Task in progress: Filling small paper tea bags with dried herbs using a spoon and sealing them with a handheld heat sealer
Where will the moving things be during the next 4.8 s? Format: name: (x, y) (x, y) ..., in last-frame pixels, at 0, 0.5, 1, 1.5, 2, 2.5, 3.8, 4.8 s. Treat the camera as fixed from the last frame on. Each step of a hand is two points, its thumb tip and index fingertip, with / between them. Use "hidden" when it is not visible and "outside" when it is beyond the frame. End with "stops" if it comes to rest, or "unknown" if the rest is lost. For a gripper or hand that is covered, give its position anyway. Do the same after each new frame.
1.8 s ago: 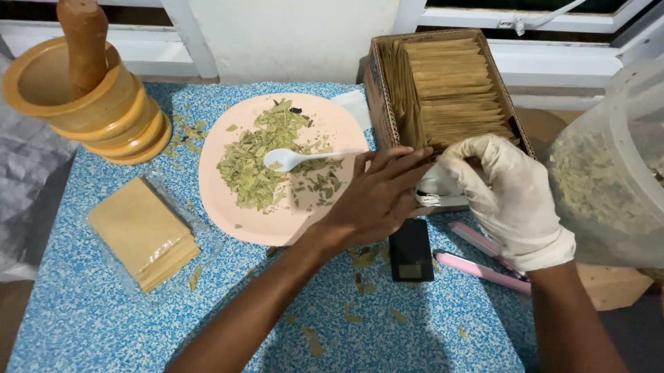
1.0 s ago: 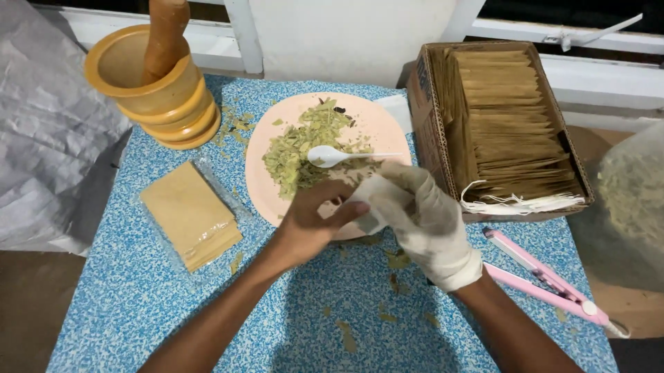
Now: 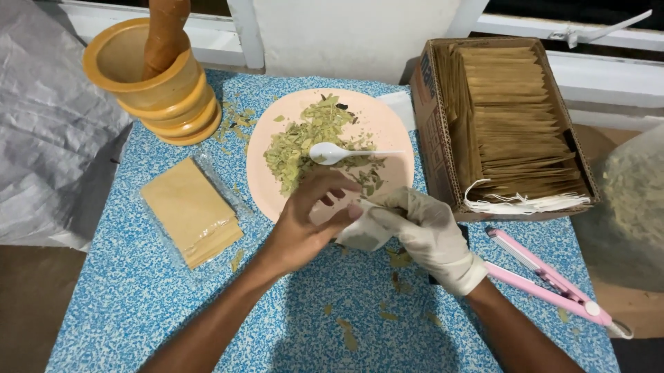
white paper tea bag: (364, 229) (370, 226) (376, 231) (378, 224) (381, 219) (390, 214) (369, 221) (371, 228)
left hand: (358, 206)/(356, 184) (357, 216)/(357, 212) (355, 212)/(357, 209) (353, 215)/(355, 211) (356, 217)/(360, 211) (352, 218)/(355, 219) (358, 214)/(360, 208) (360, 219)/(366, 205)
right hand: (371, 214)/(369, 211) (364, 225)/(367, 219) (364, 228)/(363, 219) (385, 222)/(383, 199) (393, 220)/(384, 197) (387, 201)/(388, 194) (374, 208)/(376, 197) (370, 210)/(371, 202)

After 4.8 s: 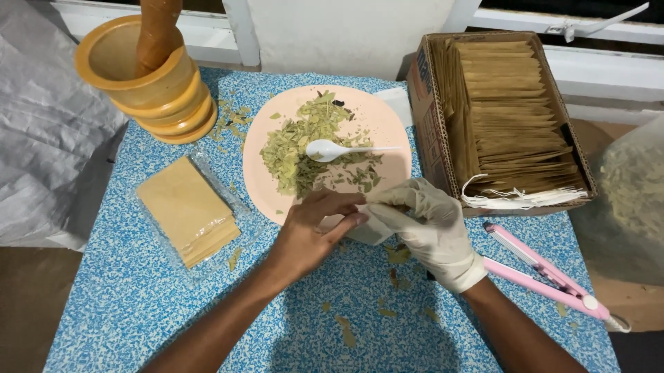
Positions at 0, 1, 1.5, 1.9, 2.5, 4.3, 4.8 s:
white paper tea bag: (368, 225) (369, 222) (369, 220) (374, 211) (373, 207) (360, 207) (365, 215)
pink handheld heat sealer: (543, 277) (543, 277) (543, 277) (543, 277) (530, 268) (386, 204) (388, 212)
left hand: (357, 216)/(363, 202) (358, 215)/(361, 208) (355, 210)/(359, 209) (350, 208)/(354, 202) (351, 207)/(352, 200) (348, 204)/(348, 192) (353, 212)/(359, 206)
right hand: (367, 206)/(368, 198) (366, 207)/(371, 203) (371, 206)/(378, 199) (402, 256)/(423, 205) (487, 287)/(528, 228) (365, 225)/(380, 163) (373, 231)/(377, 199)

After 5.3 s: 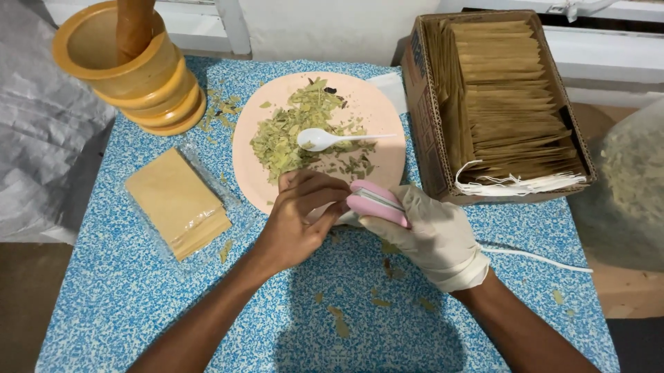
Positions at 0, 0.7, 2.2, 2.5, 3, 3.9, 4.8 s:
right hand: (364, 224)/(390, 190) (366, 224)/(396, 197) (380, 210)/(399, 204) (376, 216)/(397, 204) stops

